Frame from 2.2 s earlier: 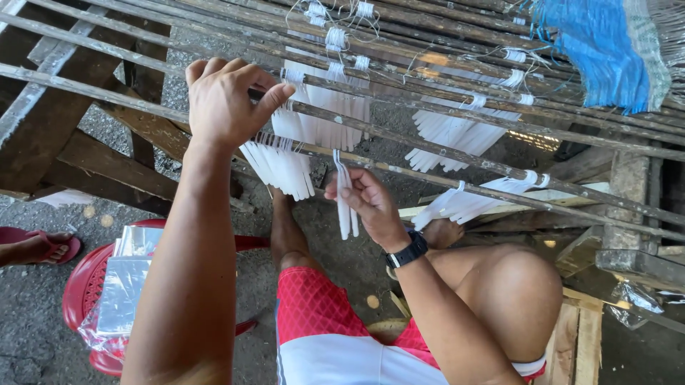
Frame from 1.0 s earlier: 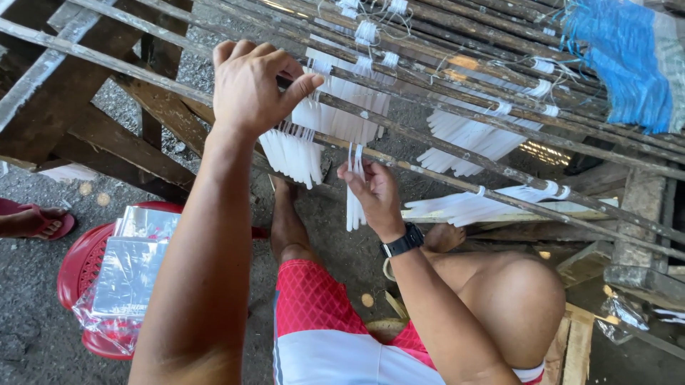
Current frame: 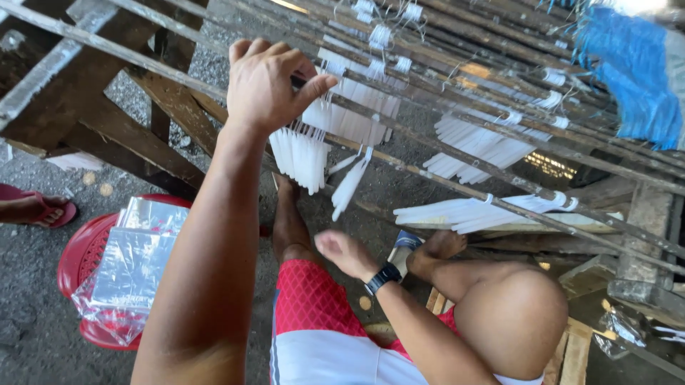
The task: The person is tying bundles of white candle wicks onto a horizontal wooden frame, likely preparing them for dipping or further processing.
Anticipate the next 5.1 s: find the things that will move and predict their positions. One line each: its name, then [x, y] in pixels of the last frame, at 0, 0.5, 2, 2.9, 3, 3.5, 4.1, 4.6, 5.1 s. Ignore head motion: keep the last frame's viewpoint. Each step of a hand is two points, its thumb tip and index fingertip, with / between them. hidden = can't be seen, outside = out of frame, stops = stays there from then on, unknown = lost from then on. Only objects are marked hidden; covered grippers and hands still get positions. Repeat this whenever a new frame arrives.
small bunch of white candles: [349, 187] [349, 187] [333, 201] [334, 186] [333, 181] [330, 198] [334, 206] [331, 201] [343, 209]
right hand: [321, 242]/[319, 235] [316, 155]/[319, 157] [332, 181]/[323, 170] [315, 168]/[321, 171] [312, 160]/[315, 162] [324, 174]/[321, 165] [318, 166]/[323, 170] [315, 167]/[314, 159] [340, 193]/[331, 175]

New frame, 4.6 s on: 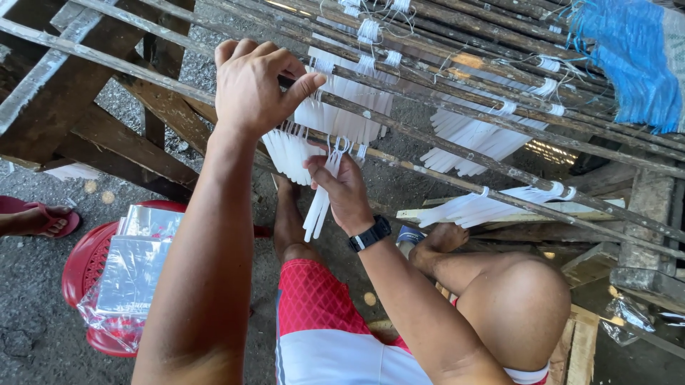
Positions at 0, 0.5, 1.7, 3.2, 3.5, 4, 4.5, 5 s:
small bunch of white candles: [322, 198] [336, 203] [336, 203] [359, 175] [436, 206] [454, 210] [468, 218] [468, 218]
right hand: [309, 165]/[307, 157] [335, 190]/[325, 171] [341, 190]/[335, 178] [396, 162]/[400, 157] [458, 186]/[460, 181] [516, 209]/[514, 196] [590, 210]/[580, 187] [563, 199]/[559, 173]

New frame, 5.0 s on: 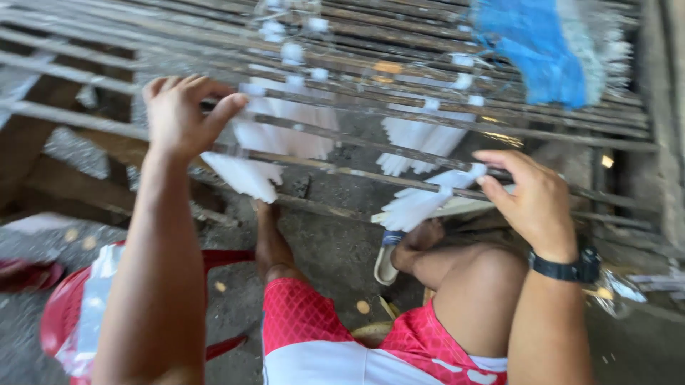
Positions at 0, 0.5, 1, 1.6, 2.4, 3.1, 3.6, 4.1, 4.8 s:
blue woven sack piece: [541, 48] [541, 48] [541, 48] [541, 48] [541, 48] [541, 48] [541, 48] [541, 48] [645, 34]
left hand: [244, 99]/[232, 97] [158, 126]/[153, 133] [238, 138]/[235, 141] [275, 89]/[260, 85] [253, 90]/[243, 76] unknown
right hand: [486, 179]/[478, 156] [485, 179]/[486, 163] [484, 178]/[485, 163] [484, 173]/[484, 159] [502, 166]/[500, 165] [551, 245]/[531, 241] [501, 255]/[472, 239] [649, 351]/[605, 300] outside

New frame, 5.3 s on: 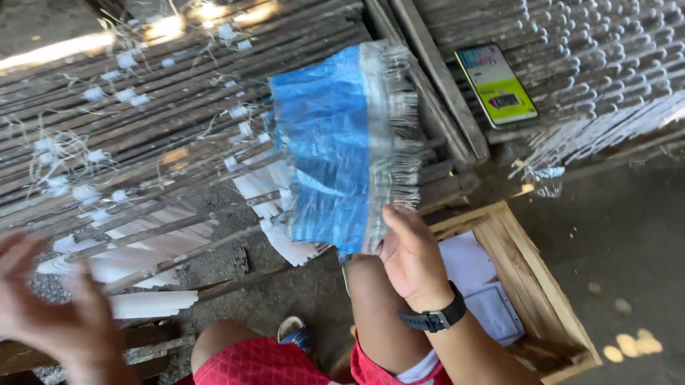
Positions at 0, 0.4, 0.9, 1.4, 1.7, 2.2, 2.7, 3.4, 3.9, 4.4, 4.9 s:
blue woven sack piece: [337, 148] [341, 149] [353, 150] [361, 146] [352, 147] [347, 149] [342, 154] [342, 160] stops
right hand: [385, 207]/[387, 211] [387, 241]/[389, 233] [405, 251]/[407, 237] [409, 251]/[402, 241] [393, 253]/[396, 241] [422, 241]/[402, 225] [392, 257]/[387, 254] [394, 258]/[397, 268] [406, 262]/[396, 251] [400, 267]/[395, 248] [391, 269]/[385, 254]

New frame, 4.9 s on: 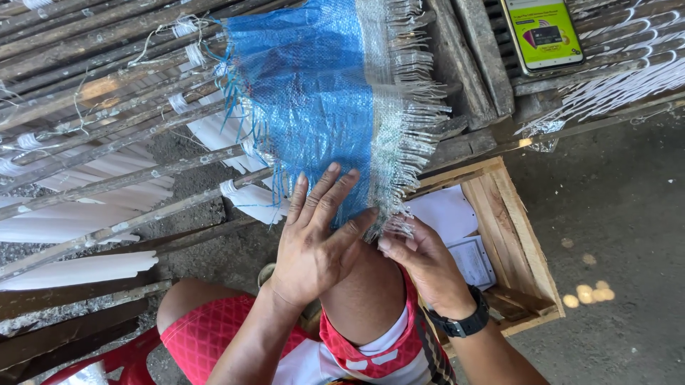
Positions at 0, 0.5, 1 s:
left hand: [360, 230]/[374, 215] [368, 232]/[364, 215] [372, 226]/[364, 228]
right hand: [382, 242]/[376, 223] [393, 242]/[389, 243] [398, 249]/[389, 241]

